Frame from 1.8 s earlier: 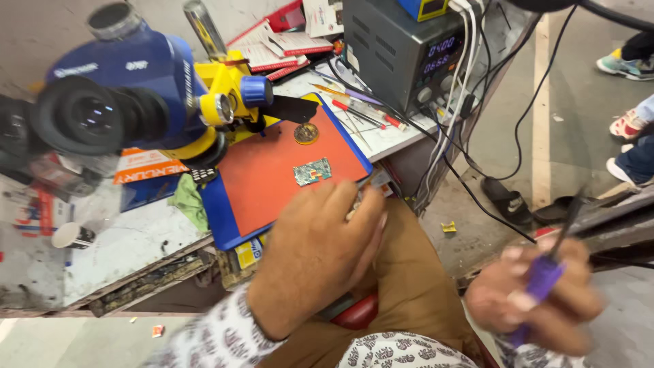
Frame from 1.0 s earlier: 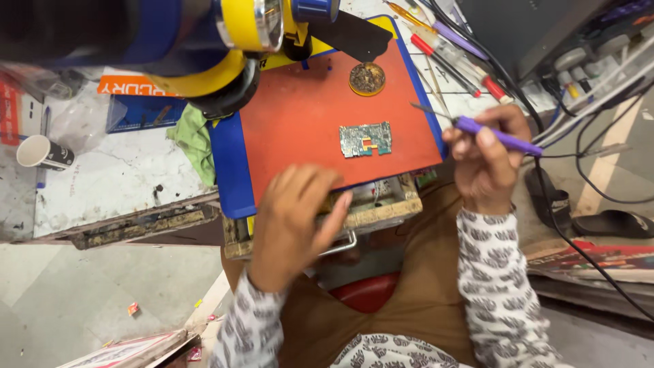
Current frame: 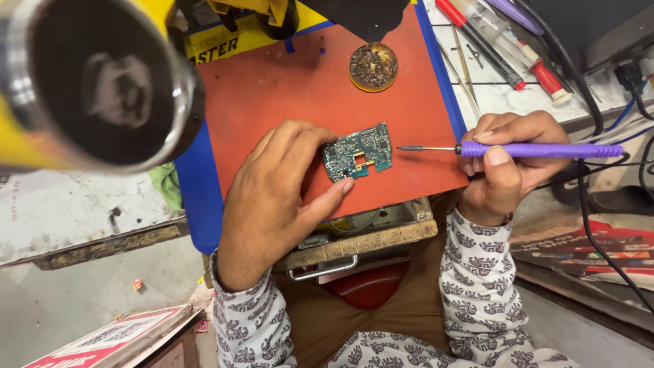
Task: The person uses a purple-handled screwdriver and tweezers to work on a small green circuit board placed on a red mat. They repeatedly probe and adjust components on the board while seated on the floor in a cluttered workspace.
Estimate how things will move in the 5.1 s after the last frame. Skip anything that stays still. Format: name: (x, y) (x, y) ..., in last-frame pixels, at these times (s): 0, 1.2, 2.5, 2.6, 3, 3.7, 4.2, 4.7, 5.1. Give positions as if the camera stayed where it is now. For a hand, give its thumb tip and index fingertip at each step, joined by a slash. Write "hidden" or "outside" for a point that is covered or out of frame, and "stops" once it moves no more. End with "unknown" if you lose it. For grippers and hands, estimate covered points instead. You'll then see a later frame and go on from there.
right hand: (497, 145)/(499, 142) (484, 151)/(491, 143) stops

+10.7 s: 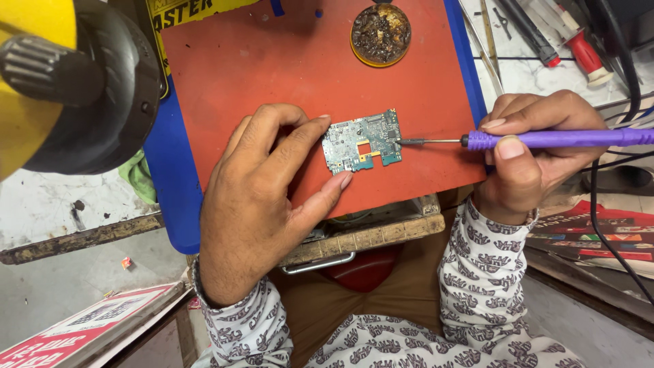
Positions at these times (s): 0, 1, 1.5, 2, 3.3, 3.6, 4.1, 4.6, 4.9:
purple-handled soldering iron: (528, 139) (472, 97) (436, 106) hidden hidden hidden hidden (524, 138) (524, 140)
small green circuit board: (362, 141) (335, 151) (367, 150) (372, 133) (369, 129) (373, 133) (402, 160) (366, 146) (366, 144)
left hand: (341, 181)/(323, 123) (329, 181)/(301, 132) (355, 182)/(333, 140) (362, 165)/(344, 118) (369, 161)/(353, 113) (374, 161)/(359, 118) (384, 184)/(376, 131) (345, 181)/(338, 122) (344, 179)/(339, 119)
right hand: (509, 137)/(512, 130) (442, 120)/(448, 113) (405, 129)/(414, 124) (363, 139)/(373, 132) (256, 166)/(272, 155) (246, 166)/(262, 154) (322, 127)/(337, 119) (500, 135)/(502, 132) (503, 136)/(509, 129)

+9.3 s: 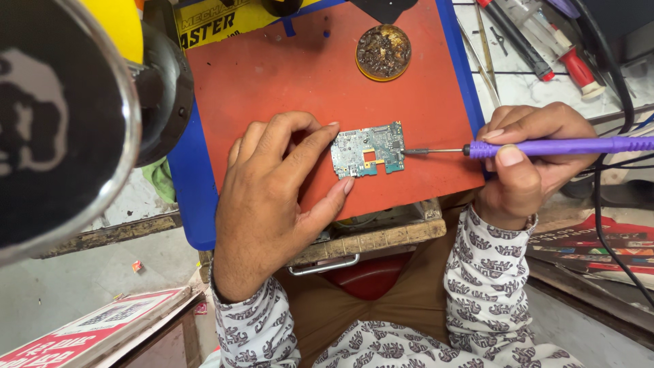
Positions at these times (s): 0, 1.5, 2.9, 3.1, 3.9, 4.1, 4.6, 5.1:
purple-handled soldering iron: (529, 148) (532, 147) (512, 141) stops
left hand: (345, 186)/(332, 128) (360, 217)/(333, 160) (362, 210)/(343, 134) (363, 210)/(342, 136) (362, 212)/(343, 134) (362, 211)/(342, 134) (360, 211)/(344, 133) (362, 212)/(340, 110)
right hand: (507, 146)/(511, 138) (514, 141)/(522, 130) (487, 136)/(489, 135) (485, 137)/(490, 134) (484, 135)/(488, 136) (484, 135)/(490, 132) (485, 134)/(485, 134) (489, 135)/(490, 129)

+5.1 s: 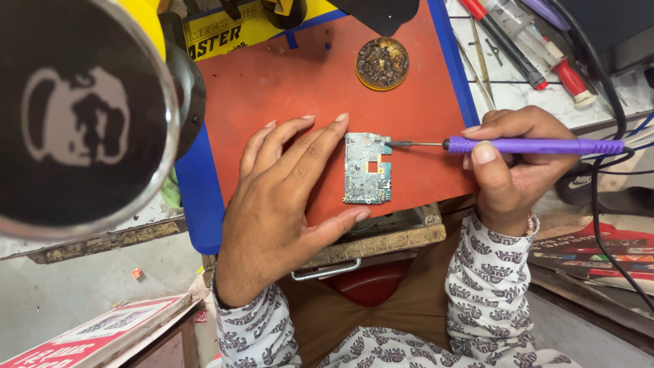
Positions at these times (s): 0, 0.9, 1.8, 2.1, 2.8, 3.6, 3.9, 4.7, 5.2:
purple-handled soldering iron: (507, 146) (514, 153) (509, 158) (509, 157) (504, 161) (511, 156) stops
left hand: (361, 217)/(339, 119) (357, 215)/(334, 112) (351, 214)/(342, 116) (350, 214)/(340, 116) (322, 321)/(309, 310) outside outside/(419, 357) (343, 221)/(343, 210) (345, 220)/(338, 209)
right hand: (483, 142)/(484, 137) (494, 152)/(496, 140) (486, 157)/(485, 146) (486, 156)/(483, 148) (482, 160)/(481, 151) (493, 154)/(493, 144) (490, 156)/(490, 150) (491, 159)/(491, 152) (494, 160)/(494, 153)

